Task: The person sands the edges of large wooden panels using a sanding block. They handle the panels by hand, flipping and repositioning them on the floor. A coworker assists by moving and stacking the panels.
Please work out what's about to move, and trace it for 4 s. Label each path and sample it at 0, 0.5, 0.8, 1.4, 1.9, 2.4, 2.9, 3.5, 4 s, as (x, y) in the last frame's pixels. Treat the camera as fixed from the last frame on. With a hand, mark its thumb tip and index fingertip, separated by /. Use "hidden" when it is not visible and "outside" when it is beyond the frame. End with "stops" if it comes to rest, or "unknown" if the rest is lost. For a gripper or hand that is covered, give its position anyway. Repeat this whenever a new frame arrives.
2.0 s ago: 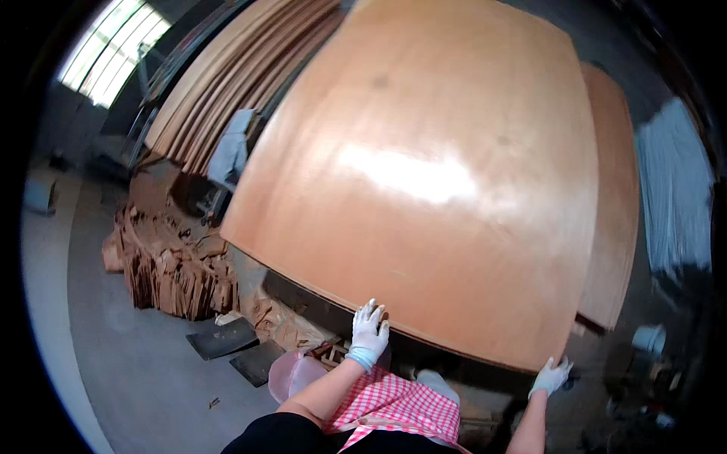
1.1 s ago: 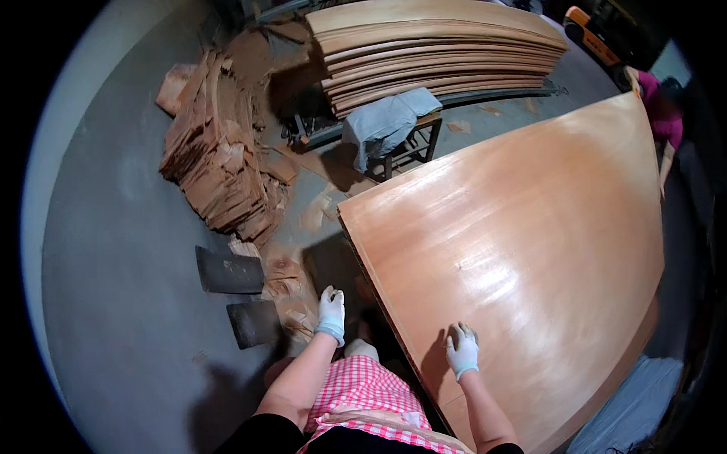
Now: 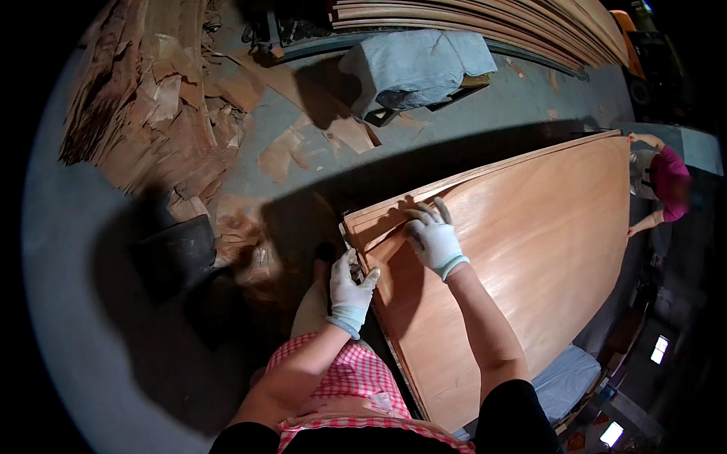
bundle of large thin wood veneer sheets: (517, 250) (514, 244) (513, 241) (509, 244) (510, 244) (508, 243) (509, 242) (511, 260) (500, 300)
left hand: (376, 272)/(352, 252) (374, 273)/(350, 248) (370, 266)/(348, 245) (368, 263)/(353, 247) (360, 254)/(351, 256) (369, 263)/(360, 252) (372, 265)/(345, 236) (382, 283)/(374, 276) (423, 292)/(432, 276)
right hand: (411, 235)/(407, 229) (409, 239)/(405, 219) (403, 224)/(398, 199) (397, 232)/(391, 227) (386, 219)/(379, 209) (397, 234)/(385, 216) (403, 237)/(397, 232) (423, 301)/(425, 283) (412, 398)/(411, 386)

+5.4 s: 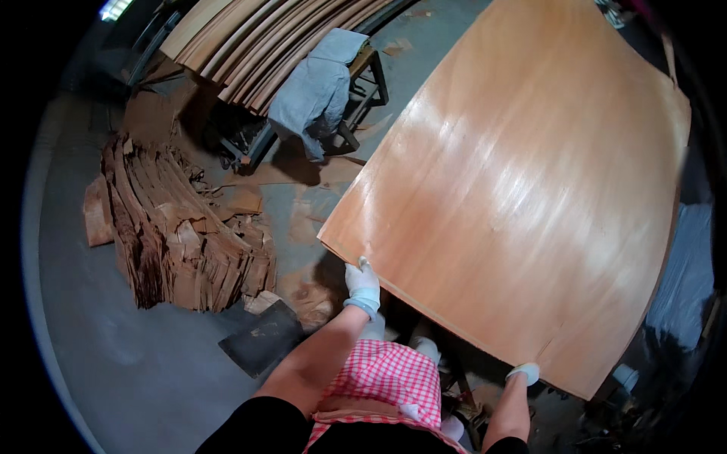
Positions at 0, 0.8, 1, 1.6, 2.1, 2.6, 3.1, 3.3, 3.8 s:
bundle of large thin wood veneer sheets: (523, 187) (527, 176) (518, 172) (481, 152) (472, 146) (491, 149) (492, 156) (501, 163) (553, 216)
left hand: (361, 255)/(353, 253) (379, 255)/(374, 263) (378, 255)/(378, 265) (380, 266)/(356, 262) (393, 272)/(355, 256) (396, 273)/(389, 253) (392, 274)/(389, 262) (385, 259)/(383, 263) (352, 236)/(361, 238)
right hand: (532, 362)/(526, 362) (539, 354)/(535, 348) (529, 355)/(523, 355) (361, 219)/(340, 209) (375, 221)/(368, 223) (401, 228)/(378, 222) (400, 233)/(372, 220) (407, 238)/(385, 215) (489, 358)/(491, 348)

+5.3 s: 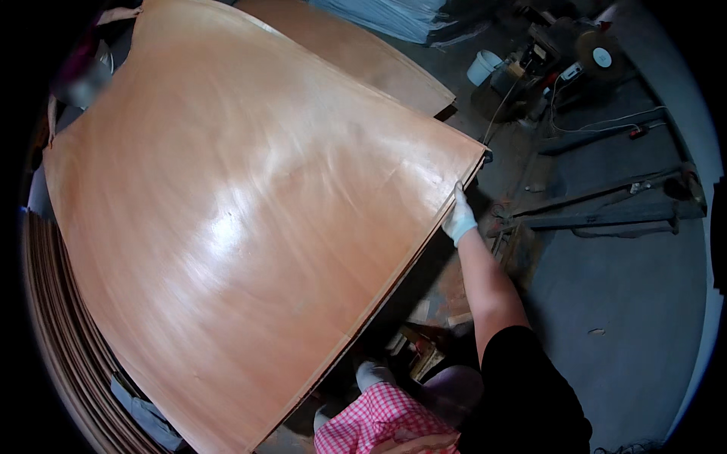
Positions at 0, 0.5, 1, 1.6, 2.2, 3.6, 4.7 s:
bundle of large thin wood veneer sheets: (233, 199) (208, 205) (165, 239) (154, 262) (185, 209) (96, 272) hidden
left hand: (243, 446)/(232, 440) outside/(216, 449) (219, 453)/(218, 439) outside/(224, 448) (335, 357)/(309, 336) (173, 452)/(176, 446) unknown
right hand: (452, 183)/(440, 185) (443, 168)/(444, 164) (388, 304)/(378, 295) (334, 365)/(315, 350) (354, 298)/(358, 265) (202, 390)/(207, 382) outside

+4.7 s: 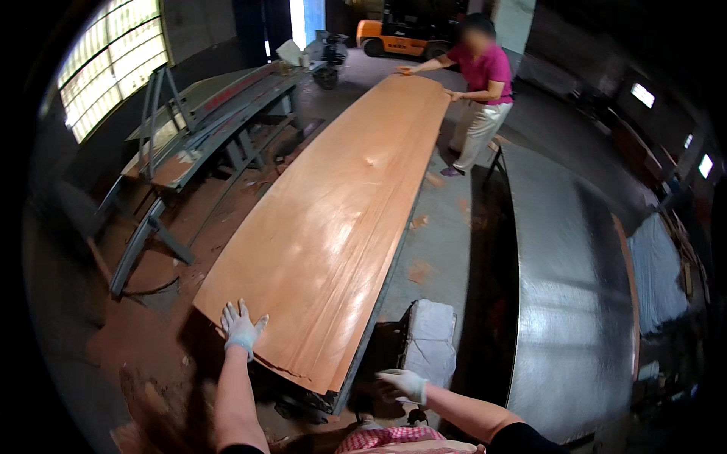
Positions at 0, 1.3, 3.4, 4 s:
bundle of large thin wood veneer sheets: (341, 210) (330, 231) stops
left hand: (264, 322)/(235, 303) (243, 321)/(220, 302) (229, 327)/(216, 310) (253, 324)/(234, 306)
right hand: (377, 375)/(372, 379) outside (418, 425)/(424, 430) (401, 416)/(412, 422)

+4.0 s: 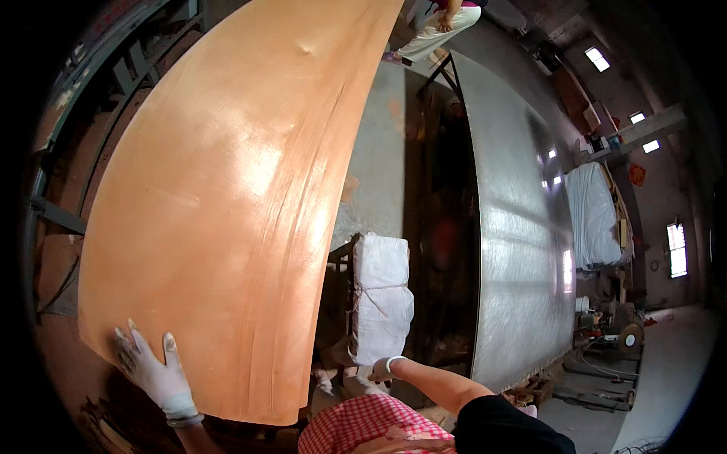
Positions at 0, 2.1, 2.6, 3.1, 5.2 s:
left hand: (158, 336)/(125, 320) (170, 349)/(136, 332) (171, 336)/(134, 321) (165, 333)/(132, 322) unknown
right hand: (367, 380)/(379, 383) (404, 240)/(405, 235) (364, 386)/(364, 378) (375, 383)/(374, 379) (366, 350)/(376, 316)

